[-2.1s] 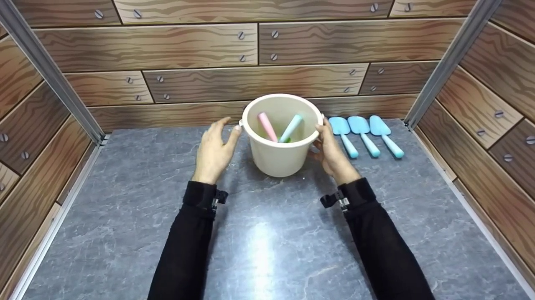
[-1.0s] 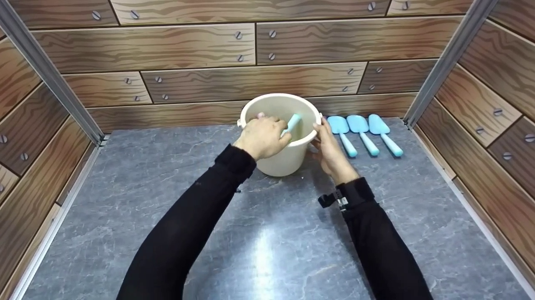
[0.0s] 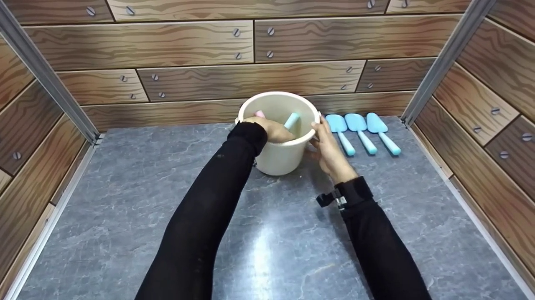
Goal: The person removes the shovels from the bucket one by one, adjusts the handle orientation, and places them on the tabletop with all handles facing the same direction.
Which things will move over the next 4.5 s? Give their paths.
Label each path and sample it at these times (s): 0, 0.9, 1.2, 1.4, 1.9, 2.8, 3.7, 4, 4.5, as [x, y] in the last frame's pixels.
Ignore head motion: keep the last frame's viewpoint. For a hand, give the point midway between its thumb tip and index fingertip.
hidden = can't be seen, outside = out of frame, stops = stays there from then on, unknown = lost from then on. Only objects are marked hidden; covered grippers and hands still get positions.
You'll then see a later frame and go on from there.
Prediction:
purple shovel with pink handle: [260, 115] [275, 110] [278, 119] [279, 118] [276, 114] [271, 105] [230, 88] [219, 88] [207, 103]
left hand: [294, 146] [280, 136] [287, 135] [287, 128] unknown

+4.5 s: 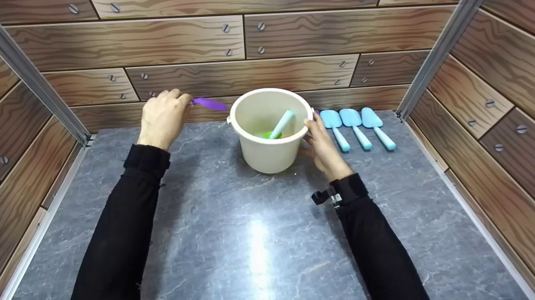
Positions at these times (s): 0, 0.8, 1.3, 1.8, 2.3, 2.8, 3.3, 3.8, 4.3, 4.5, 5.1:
purple shovel with pink handle: [194, 102] [196, 120] [198, 126] [200, 131] [205, 139] [206, 144] [207, 142] [209, 143] [213, 138] stops
left hand: [200, 108] [197, 130] [199, 135] [200, 141] [206, 151] [209, 157] [214, 156] [216, 157] [216, 137] [218, 130] [232, 111]

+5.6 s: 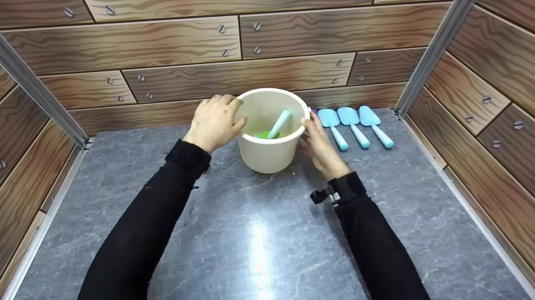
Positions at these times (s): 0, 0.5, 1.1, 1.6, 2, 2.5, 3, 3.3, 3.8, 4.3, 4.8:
green trowel with wooden handle: [266, 135] [266, 135] hidden hidden hidden hidden [267, 134] [262, 131] [257, 128] [257, 116] [260, 118]
left hand: [252, 115] [276, 128] [289, 139] [287, 146] [303, 142] [294, 143] [283, 130] [272, 124] [261, 125] [258, 117] [265, 120]

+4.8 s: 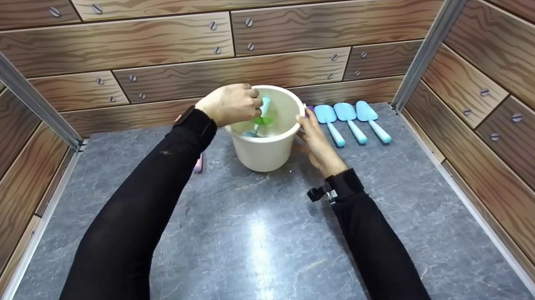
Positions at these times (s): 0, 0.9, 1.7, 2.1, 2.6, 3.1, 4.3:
green trowel with wooden handle: [253, 117] [247, 100] [223, 85] [205, 87] [190, 99] [175, 111] [163, 140]
left hand: [260, 118] [247, 99] [220, 90] [206, 94] [192, 106] [180, 119] [167, 145]

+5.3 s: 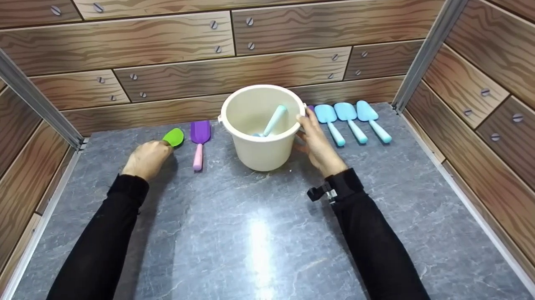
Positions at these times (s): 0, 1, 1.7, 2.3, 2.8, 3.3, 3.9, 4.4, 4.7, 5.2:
light blue toy rake: [272, 123] [272, 123] [272, 123] [272, 123] [272, 123] [272, 123] [272, 123] [264, 130] stops
left hand: [174, 159] [181, 168] [198, 142] [221, 121] [239, 115] [264, 116] [280, 118] [279, 124] [284, 123] [283, 128]

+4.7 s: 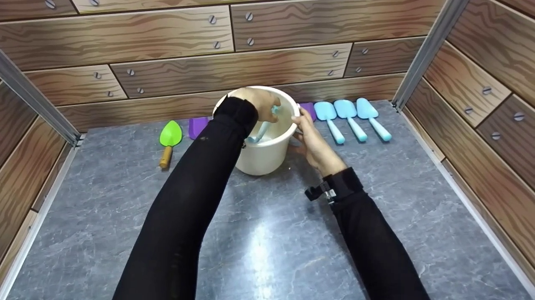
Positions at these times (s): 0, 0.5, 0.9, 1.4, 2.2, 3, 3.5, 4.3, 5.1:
light blue toy rake: [264, 127] [264, 130] [264, 135] [266, 137] [258, 134] [247, 137] [240, 137] [235, 124] [227, 103]
left hand: [284, 120] [282, 126] [280, 129] [280, 131] [272, 126] [254, 135] [247, 143] [240, 127] [234, 114]

